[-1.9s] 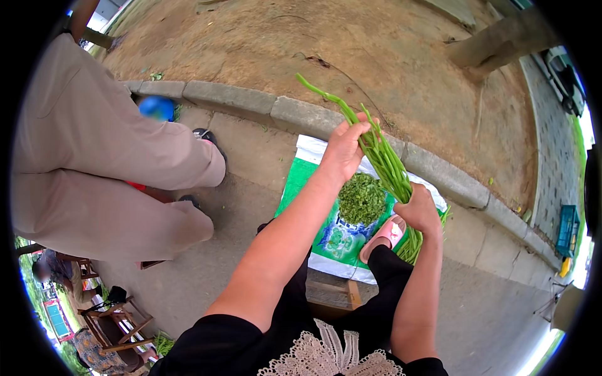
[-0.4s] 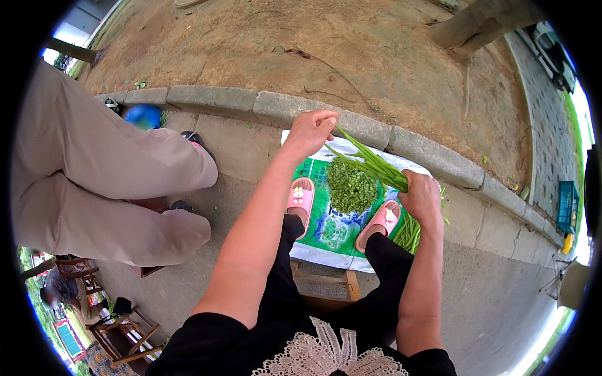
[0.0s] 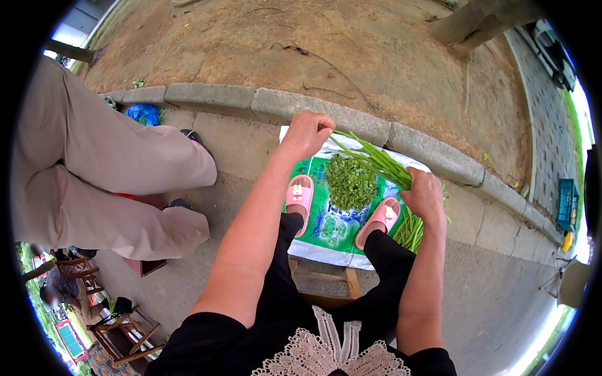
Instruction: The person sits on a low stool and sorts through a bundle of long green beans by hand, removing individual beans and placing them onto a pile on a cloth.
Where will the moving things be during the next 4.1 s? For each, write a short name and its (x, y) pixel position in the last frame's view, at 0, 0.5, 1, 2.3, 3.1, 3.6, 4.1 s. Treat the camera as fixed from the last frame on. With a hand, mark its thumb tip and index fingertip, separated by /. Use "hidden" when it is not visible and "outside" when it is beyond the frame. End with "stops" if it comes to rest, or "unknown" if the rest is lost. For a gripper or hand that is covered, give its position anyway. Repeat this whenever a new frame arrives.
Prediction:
bundle of long green beans: (391, 169) (393, 167) (403, 164) (404, 159) (409, 159) (411, 158) (414, 156)
left hand: (330, 131)/(330, 128) (317, 115)/(317, 118) (339, 142)/(329, 140) (340, 145)/(332, 144) (340, 137)/(338, 135) (336, 130)/(337, 129) (326, 129)/(323, 133)

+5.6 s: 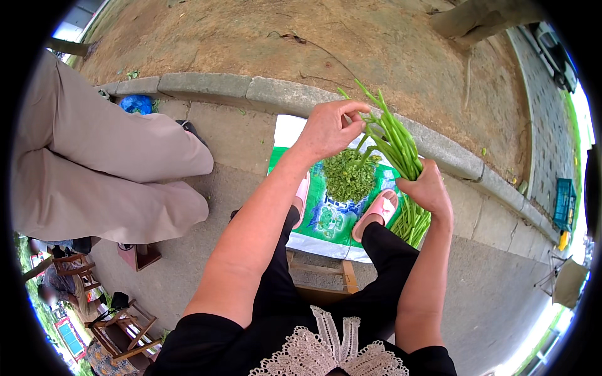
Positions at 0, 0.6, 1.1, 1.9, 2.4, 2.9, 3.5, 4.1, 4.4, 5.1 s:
left hand: (360, 124)/(366, 113) (358, 119)/(359, 115) (358, 123)/(357, 119) (358, 127)/(351, 126) (367, 130)/(368, 122) (364, 133)/(366, 128) (349, 113)/(345, 112) (349, 110)/(352, 99) (355, 118)/(363, 110) (356, 124)/(360, 117)

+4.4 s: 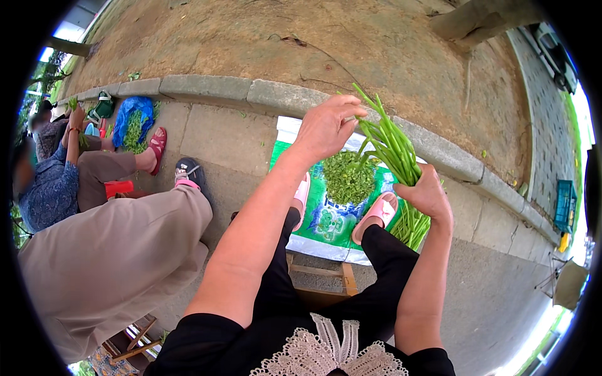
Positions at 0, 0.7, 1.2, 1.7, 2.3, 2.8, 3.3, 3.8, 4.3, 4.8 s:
left hand: (354, 120)/(362, 112) (355, 127)/(359, 120) (348, 119)/(348, 120) (333, 101)/(335, 106) (340, 95)/(343, 85) (339, 104)/(342, 99) (336, 102)/(339, 100) (331, 104)/(330, 101) (351, 105)/(360, 93) (354, 116)/(358, 111)

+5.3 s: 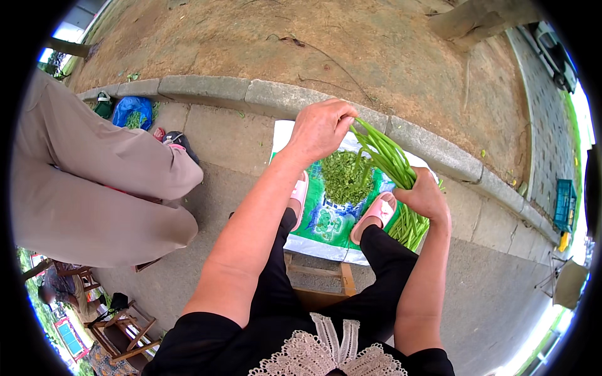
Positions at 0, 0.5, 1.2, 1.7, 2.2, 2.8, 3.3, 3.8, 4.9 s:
bundle of long green beans: (396, 167) (398, 164) (418, 155) (423, 152) (424, 153) (434, 151) (428, 152) (437, 151) (381, 160)
left hand: (351, 118)/(351, 114) (344, 113)/(345, 114) (344, 128)/(335, 134) (377, 161)/(376, 149) (374, 149)/(371, 149) (368, 135)/(368, 139) (358, 133)/(355, 134) (336, 113)/(336, 121) (352, 99)/(349, 87)
right hand: (401, 192)/(401, 181) (398, 189)/(400, 180) (405, 178)/(410, 176) (403, 174)/(406, 168) (404, 176)/(406, 165) (415, 169)/(416, 164) (407, 174)/(411, 164) (416, 172)/(418, 164) (390, 189)/(397, 180)

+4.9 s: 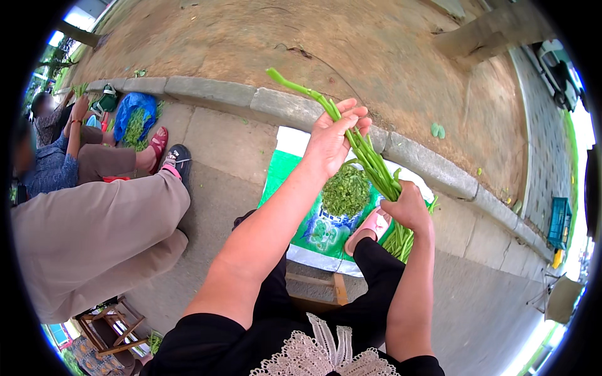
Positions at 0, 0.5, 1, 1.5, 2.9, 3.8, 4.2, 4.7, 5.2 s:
bundle of long green beans: (379, 174) (377, 170) (363, 199) (324, 283) (378, 313) (406, 305) (455, 266) (458, 229) (433, 235)
left hand: (356, 115)/(353, 102) (336, 104)/(338, 97) (284, 146)/(296, 138) (229, 253)/(237, 242) (236, 269)/(238, 263) (262, 265)/(264, 262) (332, 259)/(325, 258) (337, 242)/(343, 221) (368, 232)/(371, 221)
right hand: (387, 202)/(394, 194) (388, 199)/(392, 190) (384, 222)/(393, 212) (362, 289)/(369, 286) (402, 315)/(408, 310) (400, 318)/(412, 302) (439, 287)/(448, 273) (448, 237)/(454, 231) (424, 241)/(430, 243)

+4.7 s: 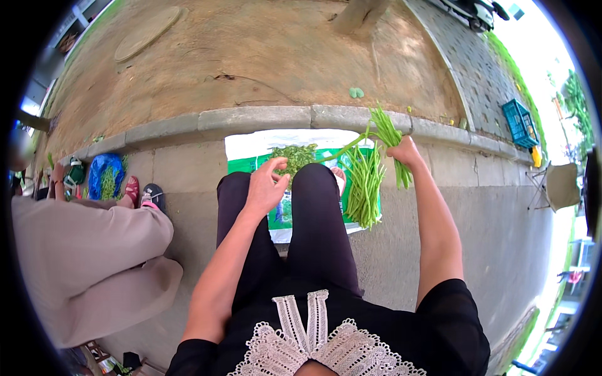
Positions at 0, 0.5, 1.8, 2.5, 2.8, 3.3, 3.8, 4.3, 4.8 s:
bundle of long green beans: (394, 143) (386, 169) (286, 176) (291, 186) (286, 187) (287, 184) (287, 186) (292, 183) (297, 180)
left hand: (285, 177)/(283, 160) (310, 167)/(311, 160) (292, 163)/(292, 159) (268, 147)/(273, 140) (261, 143)/(268, 138) (246, 133)/(250, 130) stops
right hand: (387, 152)/(393, 148) (380, 176)/(387, 177) (278, 190)/(282, 172) (287, 211)/(289, 206) (284, 214)/(285, 209) (286, 212)/(287, 205) (287, 213)/(289, 208) (291, 209)/(292, 204) (292, 207)/(295, 199)

